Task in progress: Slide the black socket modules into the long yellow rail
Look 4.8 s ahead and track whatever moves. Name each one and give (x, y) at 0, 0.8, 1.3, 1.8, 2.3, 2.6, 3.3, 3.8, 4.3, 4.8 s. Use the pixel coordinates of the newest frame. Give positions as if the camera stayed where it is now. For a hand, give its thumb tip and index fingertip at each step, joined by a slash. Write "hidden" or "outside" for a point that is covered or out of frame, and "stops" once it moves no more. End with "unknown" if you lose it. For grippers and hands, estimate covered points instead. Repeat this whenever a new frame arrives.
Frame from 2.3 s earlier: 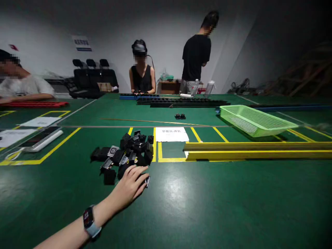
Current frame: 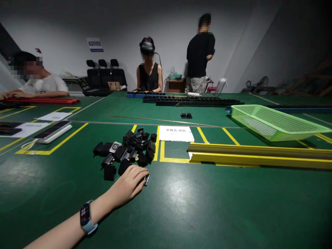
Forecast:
black socket module with white-outlined inlet: (145, 179) (147, 181) (171, 153) (167, 148) (167, 149) (168, 149) (175, 154) stops
long yellow rail: (261, 156) (261, 156) (257, 161) (235, 157) (231, 157) (231, 157) (247, 157) (252, 157) (249, 157) (243, 158)
left hand: (143, 181)/(149, 174) (146, 185)/(150, 175) (172, 154)/(175, 152) (171, 151)/(169, 140) (172, 156)/(170, 144) (174, 154)/(171, 144) (176, 153)/(175, 146) (177, 158)/(177, 147) (175, 156)/(177, 151) (172, 153)/(171, 151)

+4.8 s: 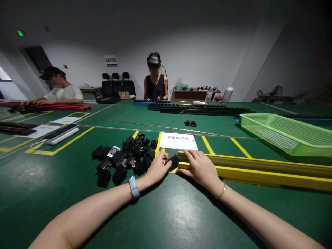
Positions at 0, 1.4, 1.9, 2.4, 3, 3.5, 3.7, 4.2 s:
black socket module with white-outlined inlet: (173, 163) (172, 155) (174, 156) stops
long yellow rail: (254, 172) (264, 171) stops
left hand: (171, 162)/(170, 159) (174, 162)/(169, 149) (175, 163)/(172, 151) stops
right hand: (178, 170)/(184, 151) (179, 169)/(183, 162) (180, 168)/(183, 167) stops

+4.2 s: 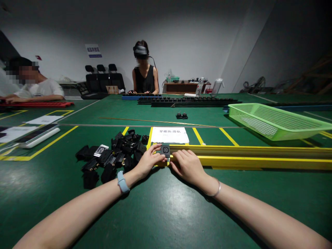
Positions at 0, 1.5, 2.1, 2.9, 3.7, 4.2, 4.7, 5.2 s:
black socket module with white-outlined inlet: (165, 150) (170, 151) (172, 151) (178, 151) (185, 151) (191, 151) stops
black three-pin socket module: hidden hidden hidden hidden hidden (149, 148) (156, 152) (163, 151)
left hand: (165, 156)/(163, 145) (165, 156)/(163, 145) (166, 158)/(165, 145) (169, 164)/(169, 146) (155, 153)/(156, 146) (154, 154)/(157, 147) (159, 157)/(158, 145) (162, 158)/(160, 145)
right hand: (172, 162)/(174, 159) (172, 173)/(169, 175) (172, 171)/(167, 168) (170, 166)/(171, 152) (175, 166)/(178, 152) (179, 165)/(183, 152) (169, 177)/(164, 163) (169, 176)/(164, 164)

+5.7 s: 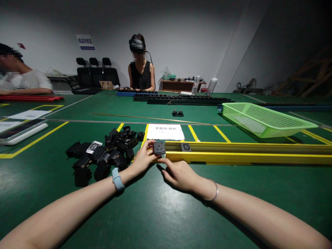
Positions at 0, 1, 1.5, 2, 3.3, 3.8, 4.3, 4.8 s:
black three-pin socket module: (160, 147) (161, 147) (161, 147) (164, 147) (177, 147) stops
left hand: (160, 155)/(156, 143) (161, 154)/(157, 144) (161, 154)/(159, 145) (162, 155)/(161, 145) (166, 158)/(170, 146) (166, 158)/(170, 149) (148, 143)/(149, 138) (148, 145)/(150, 139)
right hand: (164, 171)/(159, 161) (164, 171)/(159, 162) (164, 171)/(159, 162) (164, 172)/(159, 162) (164, 172)/(163, 169) (165, 172)/(164, 170) (164, 172)/(160, 169) (164, 172)/(159, 169)

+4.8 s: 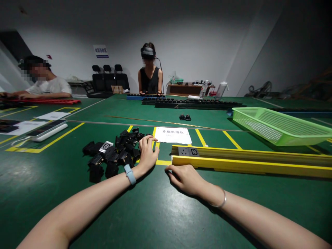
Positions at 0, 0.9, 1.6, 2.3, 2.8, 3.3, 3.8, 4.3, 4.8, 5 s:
black socket module with white-outlined inlet: (194, 152) (194, 152) (197, 152) (202, 153) stops
black three-pin socket module: (183, 151) (183, 151) (188, 151) (192, 152) stops
black socket module with white-outlined inlet: hidden (156, 144) (156, 144) (156, 145) (164, 149) (168, 148) stops
left hand: (156, 147)/(158, 142) (155, 149)/(158, 139) (156, 150)/(158, 139) (157, 149)/(156, 139) (167, 147)/(165, 140) (170, 152)/(168, 142) (171, 152)/(171, 145) (171, 152)/(171, 146) stops
right hand: (171, 175)/(166, 172) (171, 172)/(167, 160) (178, 164)/(180, 153) (182, 166)/(183, 152) (183, 167)/(178, 154) (181, 170)/(177, 155) (180, 173)/(175, 158) stops

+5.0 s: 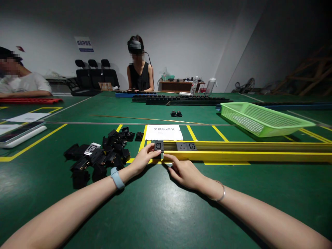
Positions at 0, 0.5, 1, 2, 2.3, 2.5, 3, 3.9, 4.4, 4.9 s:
black socket module with white-outlined inlet: (159, 147) (159, 147) (160, 147) (165, 147) (167, 146) (168, 146) (172, 147) stops
black socket module: (139, 136) (139, 136) (139, 136) (139, 136) (139, 136) (139, 136) (139, 136) (140, 135) (141, 139) (146, 145)
left hand: (161, 151)/(162, 145) (161, 151)/(161, 145) (162, 152)/(161, 145) (163, 157)/(162, 145) (165, 159)/(165, 145) (167, 161)/(168, 145) (170, 162)/(170, 145) (151, 148)/(149, 144) (151, 148)/(148, 139) (151, 149)/(148, 137)
right hand: (171, 169)/(165, 156) (171, 169)/(165, 156) (171, 169)/(165, 156) (170, 167)/(167, 163) (172, 165)/(168, 164) (172, 165)/(168, 164) (172, 165)/(171, 165) (172, 165)/(168, 164) stops

